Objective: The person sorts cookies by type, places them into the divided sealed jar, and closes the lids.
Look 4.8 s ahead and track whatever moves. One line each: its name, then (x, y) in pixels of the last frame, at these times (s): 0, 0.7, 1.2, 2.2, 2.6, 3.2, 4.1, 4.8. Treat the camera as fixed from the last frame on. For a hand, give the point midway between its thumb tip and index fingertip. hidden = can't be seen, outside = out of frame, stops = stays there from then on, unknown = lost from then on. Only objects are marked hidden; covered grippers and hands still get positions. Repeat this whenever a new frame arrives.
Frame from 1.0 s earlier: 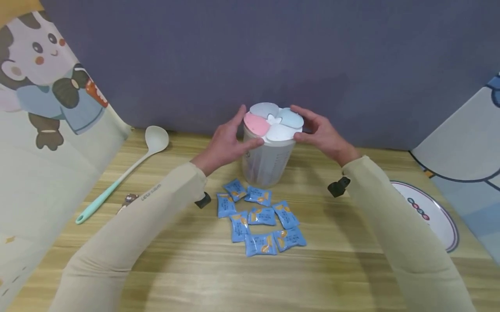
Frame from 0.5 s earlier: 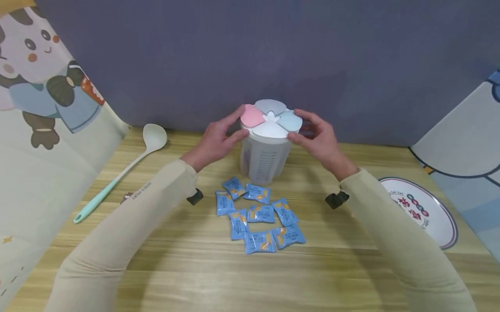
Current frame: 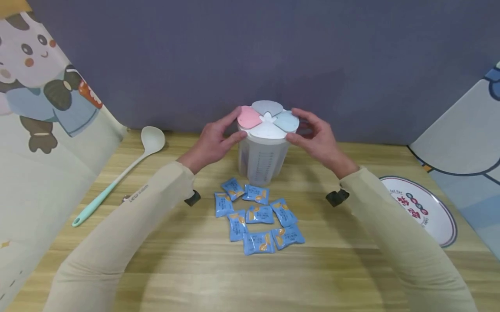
white flip lid of the jar: (266, 131) (267, 131) (268, 124) (269, 111) stops
left hand: (244, 119) (251, 114) stops
right hand: (293, 121) (289, 134) (289, 124) (289, 112) (290, 113) (307, 118) (289, 197) (288, 207)

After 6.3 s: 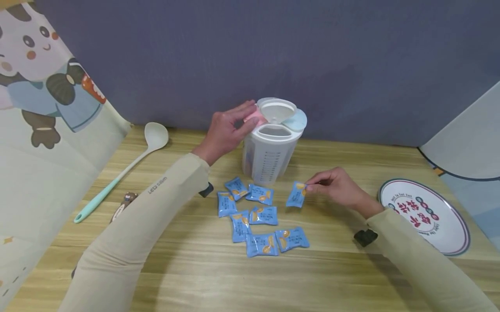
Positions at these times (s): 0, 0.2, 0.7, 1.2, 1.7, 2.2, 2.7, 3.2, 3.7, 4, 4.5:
blue cookie packet: (297, 195) (298, 190) (308, 165) (301, 137) (291, 112) (284, 124) hidden hidden hidden hidden hidden
right hand: (310, 189) (312, 185) (325, 161) (320, 134) (312, 111) (303, 119) (303, 120) (302, 137) (300, 178) (301, 208) (301, 231)

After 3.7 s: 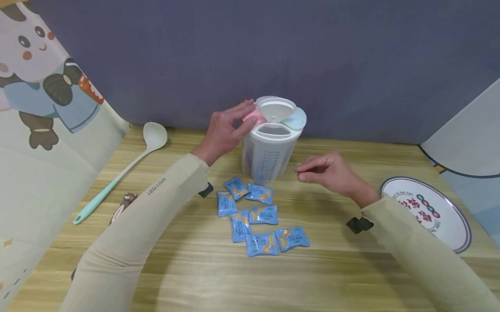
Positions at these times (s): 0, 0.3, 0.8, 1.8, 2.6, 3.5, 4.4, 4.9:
blue cookie packet: (292, 238) (292, 238) (292, 238) (295, 236) (304, 232) (311, 174) (304, 121) (294, 124)
right hand: (300, 177) (301, 207) (301, 230) (303, 233) (315, 226) (330, 170) (325, 115) (311, 112)

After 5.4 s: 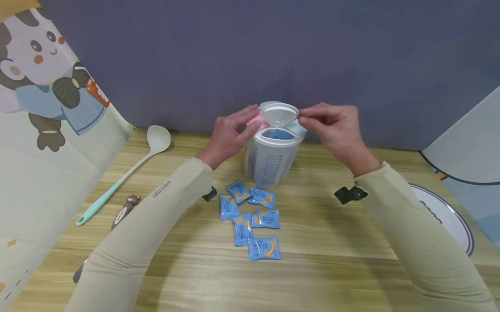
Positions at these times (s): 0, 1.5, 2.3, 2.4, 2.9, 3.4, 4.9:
blue cookie packet: (266, 219) (266, 219) (266, 219) (266, 219) (266, 219) (266, 218) (276, 221)
right hand: (303, 117) (291, 190) (285, 214) (284, 215) (281, 217) (279, 217) (290, 218)

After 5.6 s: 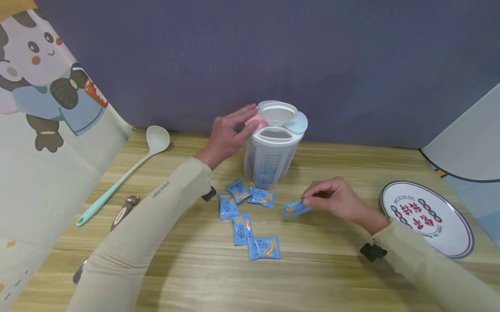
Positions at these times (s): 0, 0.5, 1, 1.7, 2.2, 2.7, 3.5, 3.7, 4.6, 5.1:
blue cookie packet: (297, 208) (308, 193) (314, 163) (307, 129) (299, 120) (288, 127) hidden hidden hidden hidden
right hand: (307, 204) (317, 182) (325, 152) (321, 115) (314, 104) (303, 114) (302, 121) (304, 125) (302, 156) (293, 187)

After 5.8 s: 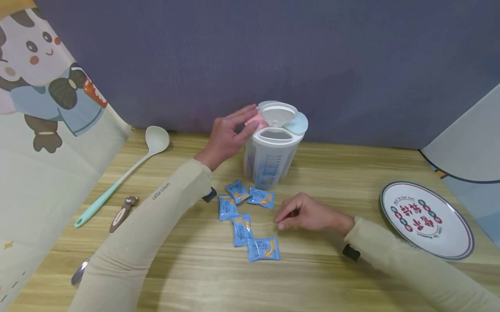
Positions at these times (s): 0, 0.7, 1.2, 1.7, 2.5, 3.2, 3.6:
blue cookie packet: (263, 249) (263, 249) (267, 250) (270, 248) (288, 237) (304, 203) (310, 173)
right hand: (280, 227) (275, 242) (276, 244) (284, 243) (301, 230) (321, 197) (330, 167)

